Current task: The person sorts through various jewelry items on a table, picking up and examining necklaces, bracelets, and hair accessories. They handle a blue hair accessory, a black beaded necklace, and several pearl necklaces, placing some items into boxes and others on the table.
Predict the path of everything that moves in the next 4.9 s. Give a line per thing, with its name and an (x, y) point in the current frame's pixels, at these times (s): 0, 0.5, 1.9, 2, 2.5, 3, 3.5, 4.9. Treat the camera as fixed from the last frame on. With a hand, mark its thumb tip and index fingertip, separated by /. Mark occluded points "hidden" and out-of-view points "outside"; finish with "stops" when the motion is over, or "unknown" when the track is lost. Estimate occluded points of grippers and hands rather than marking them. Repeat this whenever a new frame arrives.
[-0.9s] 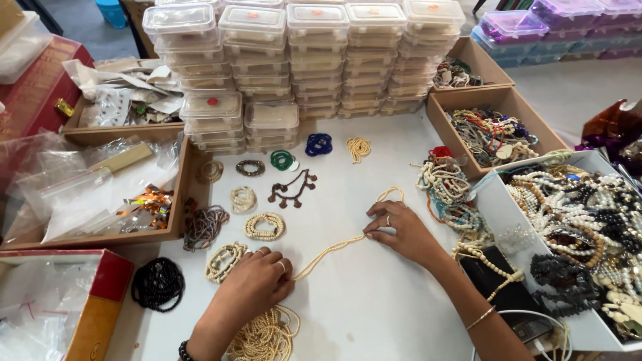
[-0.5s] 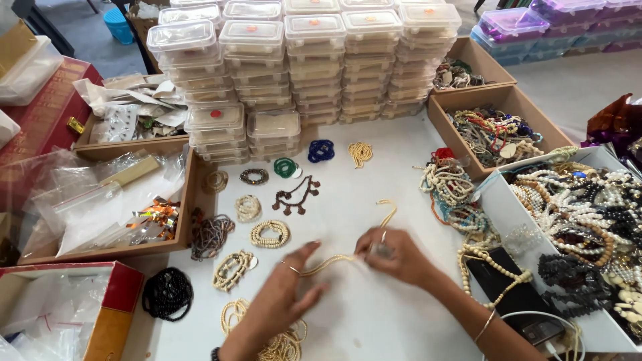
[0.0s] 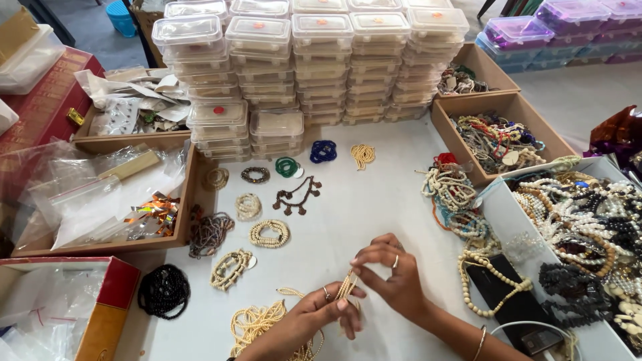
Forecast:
thin cream bead necklace: (347, 286) (355, 253) (354, 243) (353, 242) (351, 242) (350, 235) (348, 240) (367, 237)
left hand: (347, 301)/(362, 297) (325, 281)/(325, 274) (318, 289)/(319, 264) (317, 290)/(316, 266) (317, 289)/(314, 266) (317, 289)/(315, 265) (316, 292)/(315, 265) (307, 282)/(311, 270)
right hand: (356, 274)/(356, 265) (394, 230)/(397, 229) (414, 232)/(388, 228) (414, 232)/(388, 228) (413, 229)/(389, 218) (388, 226)/(388, 218) (381, 234)/(377, 224) (375, 248)/(364, 225)

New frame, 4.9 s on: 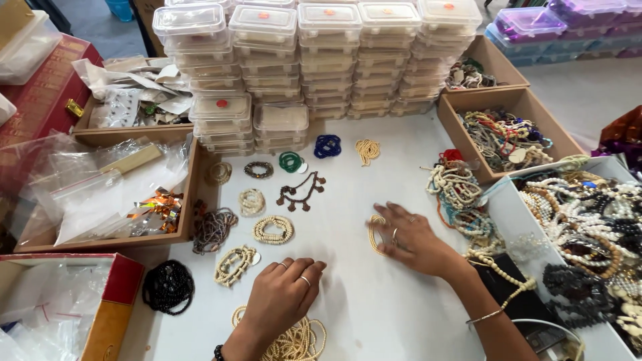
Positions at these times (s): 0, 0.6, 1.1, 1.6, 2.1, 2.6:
thin cream bead necklace: (375, 233) (397, 156) (404, 157) stops
thin cream bead necklace: hidden hidden hidden hidden (310, 276) (352, 229)
left hand: (315, 279)/(319, 267) (307, 270)/(311, 260) (292, 255)/(296, 243) (296, 260)/(301, 245) (297, 260)/(307, 243) (307, 268)/(314, 258)
right hand: (383, 244)/(372, 221) (408, 159)/(396, 156) (344, 233)/(338, 225) (304, 297)/(300, 293) (327, 261)/(324, 247) (413, 183)/(408, 173)

